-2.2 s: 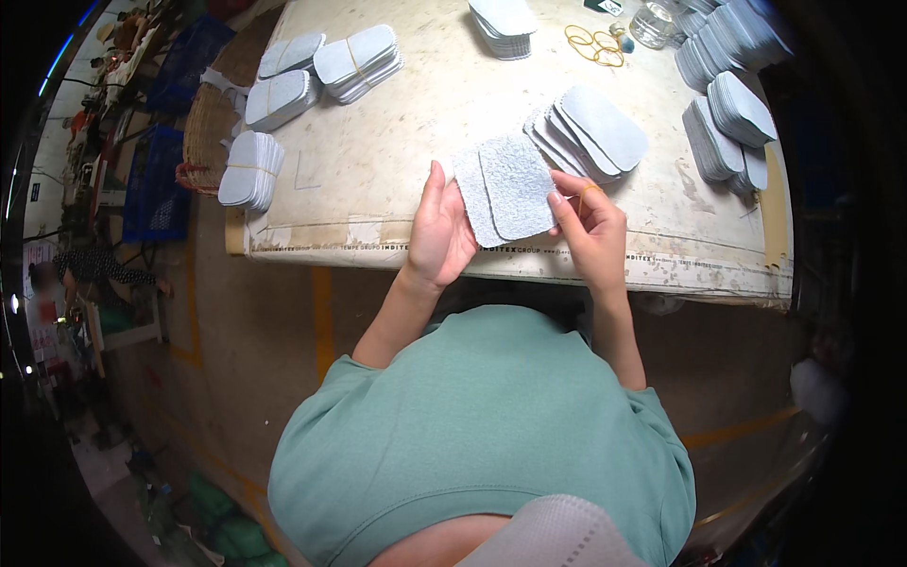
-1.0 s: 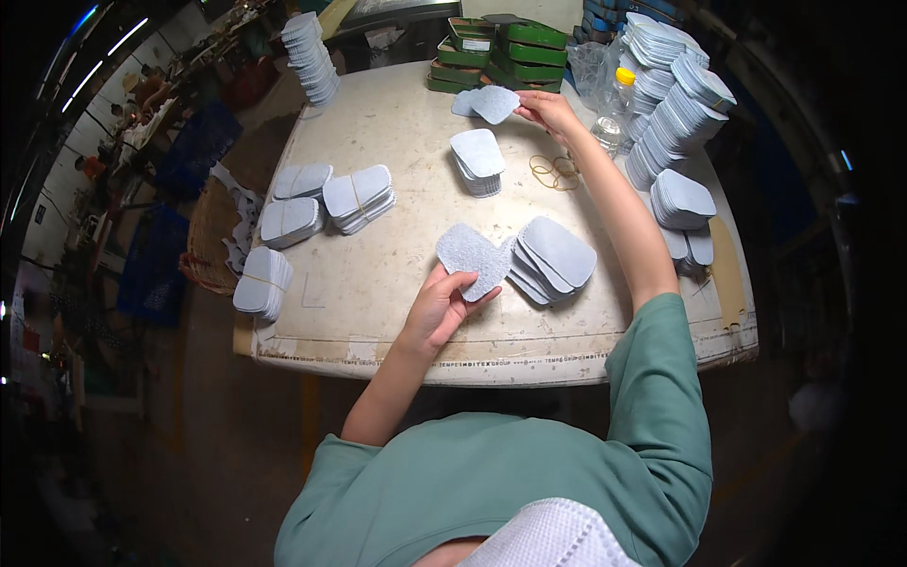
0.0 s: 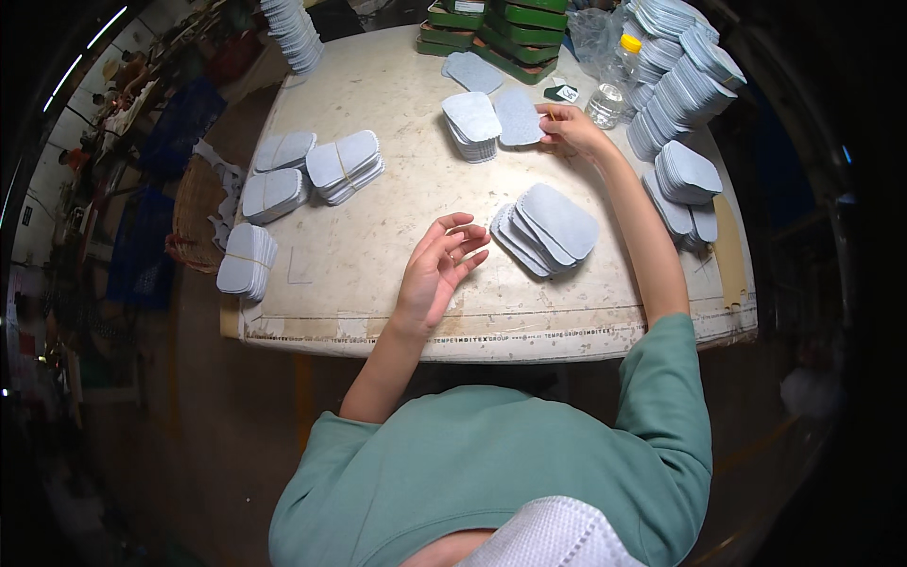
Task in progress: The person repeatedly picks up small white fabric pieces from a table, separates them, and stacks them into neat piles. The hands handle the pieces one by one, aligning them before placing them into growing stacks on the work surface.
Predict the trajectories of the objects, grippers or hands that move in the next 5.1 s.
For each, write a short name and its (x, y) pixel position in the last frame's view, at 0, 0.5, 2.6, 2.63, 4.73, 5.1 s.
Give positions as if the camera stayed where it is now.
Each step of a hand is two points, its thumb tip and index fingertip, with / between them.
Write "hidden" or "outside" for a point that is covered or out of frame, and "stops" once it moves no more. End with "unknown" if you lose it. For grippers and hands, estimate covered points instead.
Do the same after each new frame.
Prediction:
stack of pale fabric pieces: (547, 230) (547, 230) (540, 250) (537, 250) (704, 221) (699, 211)
left hand: (457, 237)/(467, 218) (451, 237)/(461, 220) (527, 301)/(495, 232) (524, 301)/(493, 235) (557, 338)/(562, 307) (560, 343)/(568, 317)
right hand: (538, 123)/(530, 114) (518, 119)/(512, 106) (573, 229)/(553, 211) (569, 239)/(551, 215) (731, 208)/(719, 197) (721, 194)/(713, 195)

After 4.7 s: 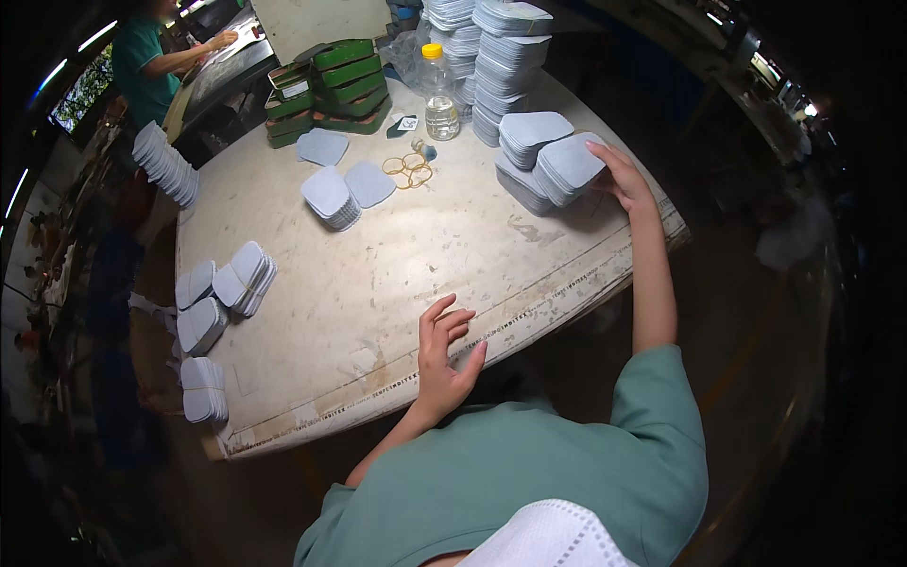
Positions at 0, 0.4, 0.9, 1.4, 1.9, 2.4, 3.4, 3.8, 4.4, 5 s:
stack of pale fabric pieces: (204, 390) (204, 390) (204, 390) (212, 386) (278, 357) (360, 313) (383, 323) (376, 331) (386, 328) (385, 333)
left hand: (481, 344)/(470, 316) (485, 347)/(479, 322) (216, 366)/(213, 356) (213, 388)/(196, 387) (278, 374)/(275, 353) (364, 331)/(366, 309) (372, 337)/(380, 305) (370, 336)/(372, 306) (375, 336)/(376, 313) (383, 340)/(374, 312)
right hand: (593, 139)/(582, 137) (582, 133)/(580, 138) (604, 154)/(608, 139) (422, 327)/(414, 317) (394, 338)/(381, 326) (402, 326)/(402, 320) (395, 311)/(399, 273) (396, 337)/(392, 315) (415, 295)/(410, 274) (423, 299)/(416, 282)

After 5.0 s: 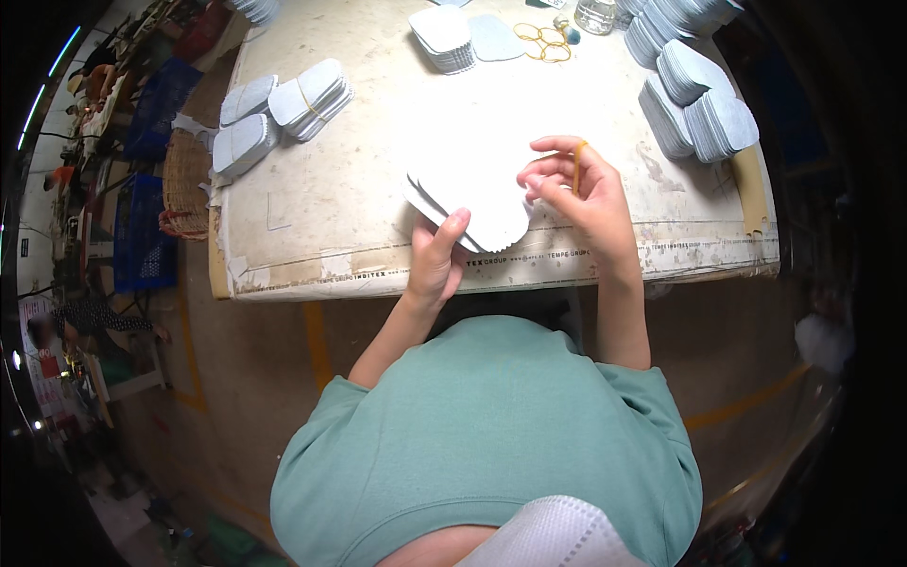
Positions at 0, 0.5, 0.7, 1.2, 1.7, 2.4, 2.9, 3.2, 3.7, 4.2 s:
left hand: (461, 210)/(456, 175) (458, 212)/(452, 182) (465, 215)/(452, 177) (446, 209)/(459, 176) (445, 210)/(466, 179) (445, 205)/(464, 179) (448, 203)/(468, 177) (420, 197)/(463, 171) (434, 197)/(467, 173) (450, 201)/(465, 178)
right hand: (527, 182)/(525, 161) (586, 162)/(588, 149) (532, 197)/(526, 179) (550, 196)/(550, 182) (584, 165)/(581, 147) (524, 207)/(521, 190) (540, 197)/(536, 176) (579, 169)/(583, 149) (546, 188)/(546, 164) (518, 206)/(515, 185)

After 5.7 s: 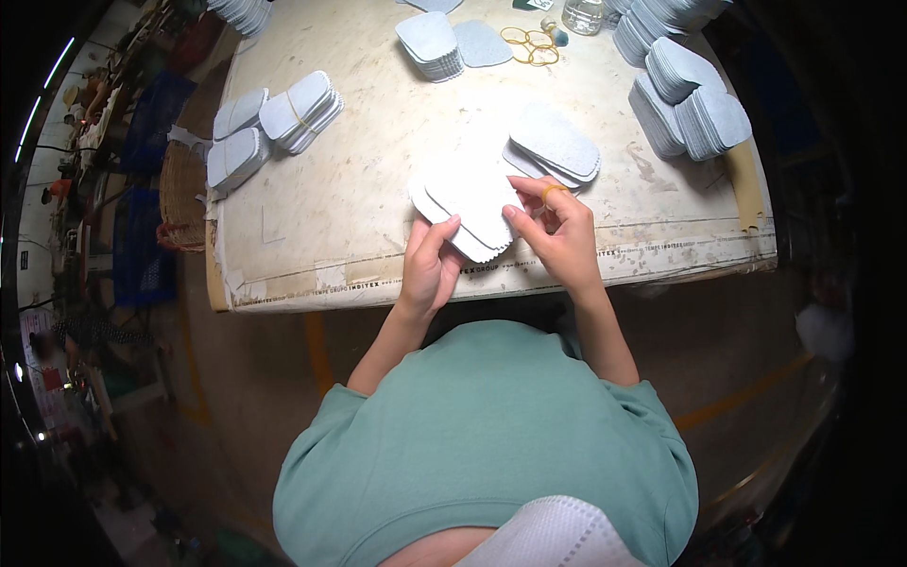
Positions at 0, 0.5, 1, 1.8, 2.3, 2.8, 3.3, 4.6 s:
right hand: (509, 210)/(508, 185) (532, 197)/(526, 179) (553, 171)/(557, 151) (513, 205)/(513, 184) (509, 212)/(510, 190) (520, 206)/(520, 189) (533, 188)/(537, 169) (540, 189)/(538, 165)

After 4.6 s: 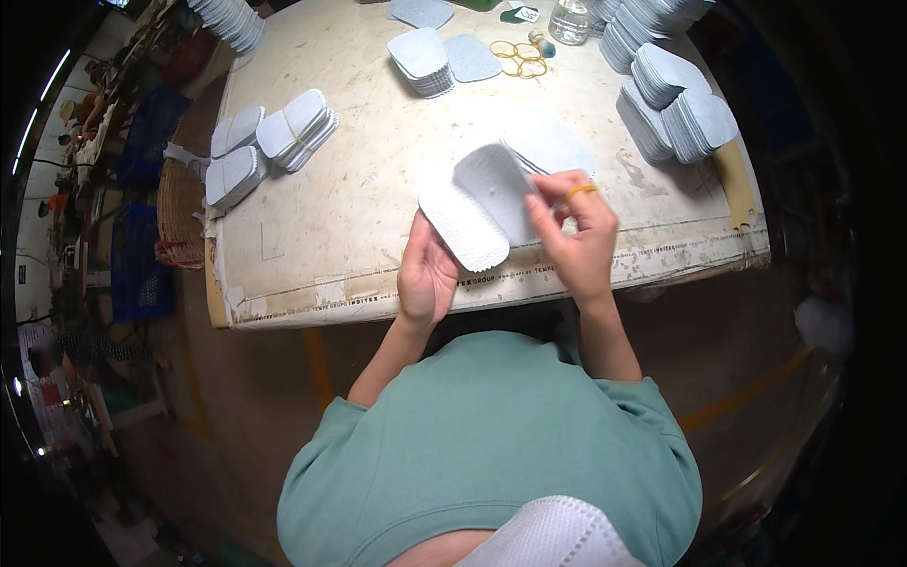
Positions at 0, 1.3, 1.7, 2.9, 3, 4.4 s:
stack of pale fabric pieces: (462, 224) (541, 152) (516, 155) (468, 226) (469, 226) (462, 228)
left hand: (432, 225)/(442, 186) (445, 234)/(454, 206) (460, 233)/(465, 190) (459, 280)/(431, 191) (456, 281)/(428, 189) (475, 265)/(417, 181)
right hand: (532, 200)/(529, 177) (558, 167)/(561, 143) (529, 156)/(551, 133) (493, 253)/(488, 161) (497, 253)/(495, 161) (537, 188)/(486, 168)

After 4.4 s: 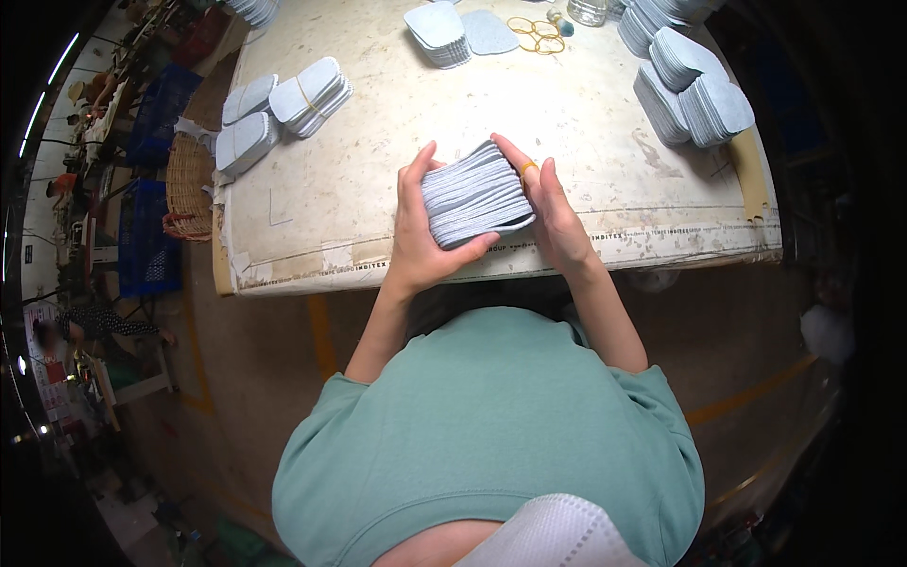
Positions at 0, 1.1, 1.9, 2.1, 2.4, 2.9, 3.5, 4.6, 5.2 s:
stack of pale fabric pieces: (475, 197) (640, 180) (707, 60) stops
stack of pale fabric pieces: (310, 95) (310, 95) (310, 95) (310, 95) (317, 95) (337, 113) (402, 141) (474, 216) (451, 176)
left hand: (487, 234)/(430, 146) (520, 219)/(513, 173) (515, 237)/(521, 212) (418, 196)/(419, 167) (307, 79)/(295, 68) (346, 128)/(313, 85) (365, 154)/(390, 137) (455, 247)/(462, 184) (403, 195)/(453, 149)
right hand: (552, 157)/(501, 138) (679, 179)/(667, 119) (750, 69)/(762, 78) (751, 99)/(746, 83) (550, 156)/(546, 142) (534, 177)/(530, 165) (466, 170)/(459, 137) (504, 259)/(492, 148) (455, 175)/(477, 119)

